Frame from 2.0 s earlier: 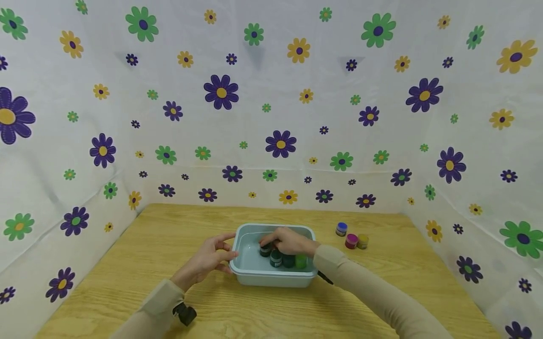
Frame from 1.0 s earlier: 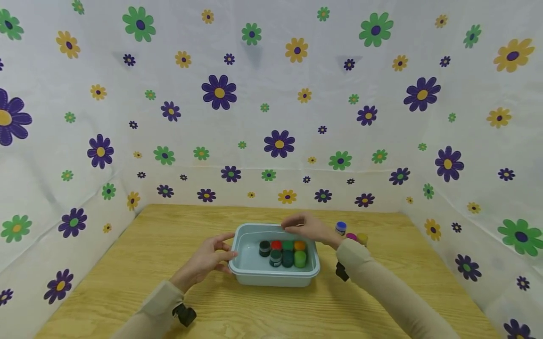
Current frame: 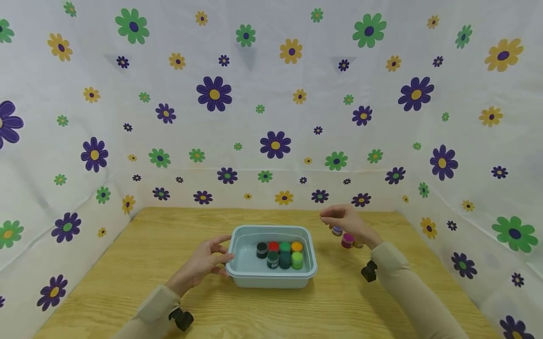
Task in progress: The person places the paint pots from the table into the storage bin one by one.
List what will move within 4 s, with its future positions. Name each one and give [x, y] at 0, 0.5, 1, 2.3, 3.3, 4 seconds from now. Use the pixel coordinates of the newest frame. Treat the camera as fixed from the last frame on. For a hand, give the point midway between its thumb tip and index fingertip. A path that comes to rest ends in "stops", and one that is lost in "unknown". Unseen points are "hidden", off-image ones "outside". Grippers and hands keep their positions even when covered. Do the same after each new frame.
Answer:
magenta paint pot: [347, 241] [347, 241] [346, 240] [336, 249] [321, 235] [300, 237]
right hand: [321, 216] [338, 224] [343, 231] [333, 246] [317, 232] [297, 232]

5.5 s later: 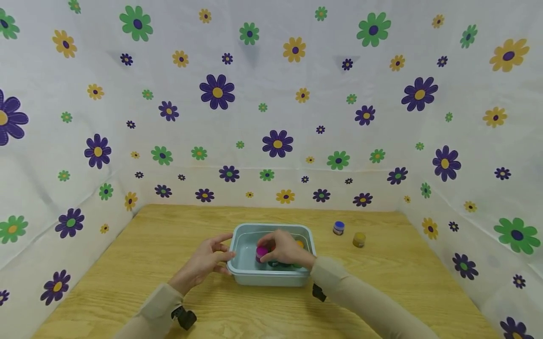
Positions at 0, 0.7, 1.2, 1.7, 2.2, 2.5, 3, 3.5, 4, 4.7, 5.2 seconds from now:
right hand: [260, 250] [260, 255] [261, 252] [273, 241] [285, 234] [292, 229] [313, 226] [329, 224] [346, 224] [353, 232] [353, 234]

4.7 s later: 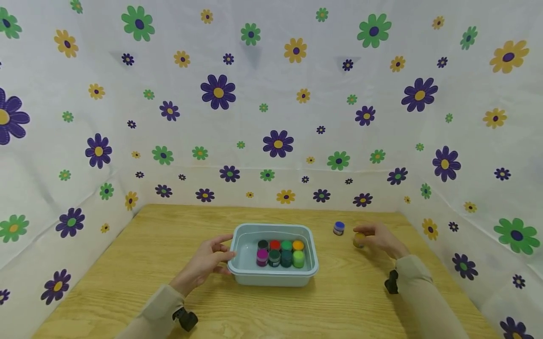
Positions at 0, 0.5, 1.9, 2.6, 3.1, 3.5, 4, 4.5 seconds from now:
ochre yellow paint pot: [359, 239] [359, 240] [330, 234] [305, 233] [285, 238] [269, 242] [257, 245] [248, 238]
right hand: [353, 232] [353, 234] [327, 230] [301, 229] [281, 233] [266, 239] [253, 241] [245, 236]

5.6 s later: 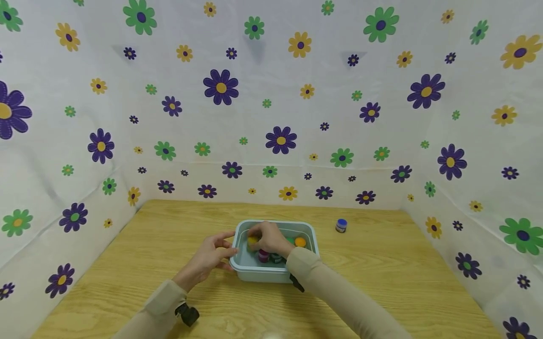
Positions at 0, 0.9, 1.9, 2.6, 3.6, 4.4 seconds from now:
right hand: [251, 239] [255, 237] [282, 230] [309, 217] [340, 217] [339, 220]

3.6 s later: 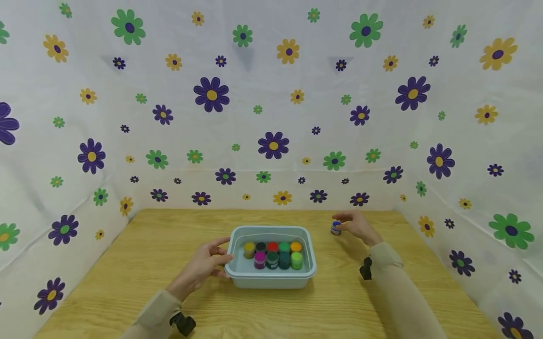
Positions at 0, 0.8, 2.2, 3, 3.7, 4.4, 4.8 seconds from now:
blue paint pot: [336, 228] [336, 228] [326, 231] [308, 224] [290, 231] [282, 236] [276, 240]
right hand: [334, 219] [333, 223] [321, 226] [303, 221] [286, 228] [278, 233] [271, 236]

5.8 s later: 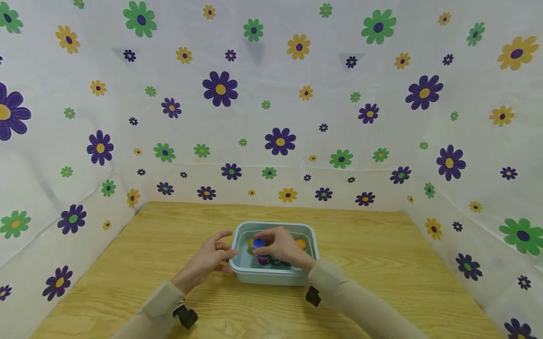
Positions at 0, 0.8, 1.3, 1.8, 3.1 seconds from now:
blue paint pot: [259, 247] [252, 253] stops

